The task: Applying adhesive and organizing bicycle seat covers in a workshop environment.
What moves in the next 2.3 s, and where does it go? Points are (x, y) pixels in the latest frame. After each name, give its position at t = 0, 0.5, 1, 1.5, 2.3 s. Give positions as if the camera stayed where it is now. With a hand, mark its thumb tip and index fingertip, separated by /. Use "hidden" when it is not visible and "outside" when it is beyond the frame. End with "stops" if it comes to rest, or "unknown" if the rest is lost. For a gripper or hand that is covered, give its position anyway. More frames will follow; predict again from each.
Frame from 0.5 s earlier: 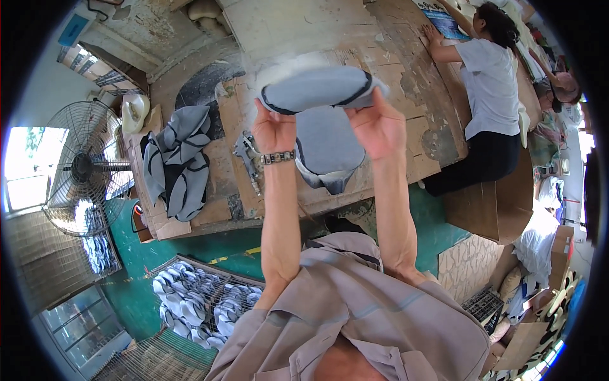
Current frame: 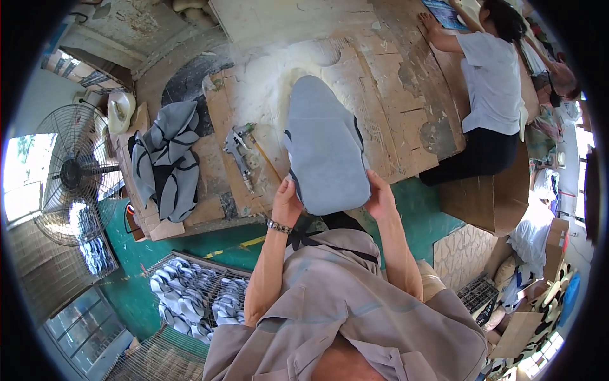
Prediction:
gray seat cover with black trim: (328, 162) (330, 129) (325, 122) (317, 130) (321, 128)
gray seat cover with black trim: (183, 190) (183, 190) (183, 190) (182, 190) (249, 134)
left hand: (292, 178)/(297, 171) (295, 136)/(290, 139) (288, 139)/(281, 136) (180, 195)/(166, 191) (219, 140)/(221, 131)
right hand: (373, 166)/(360, 163) (365, 124)/(363, 129) (325, 89)/(327, 86) (320, 114)/(320, 101) (279, 111)/(274, 122)

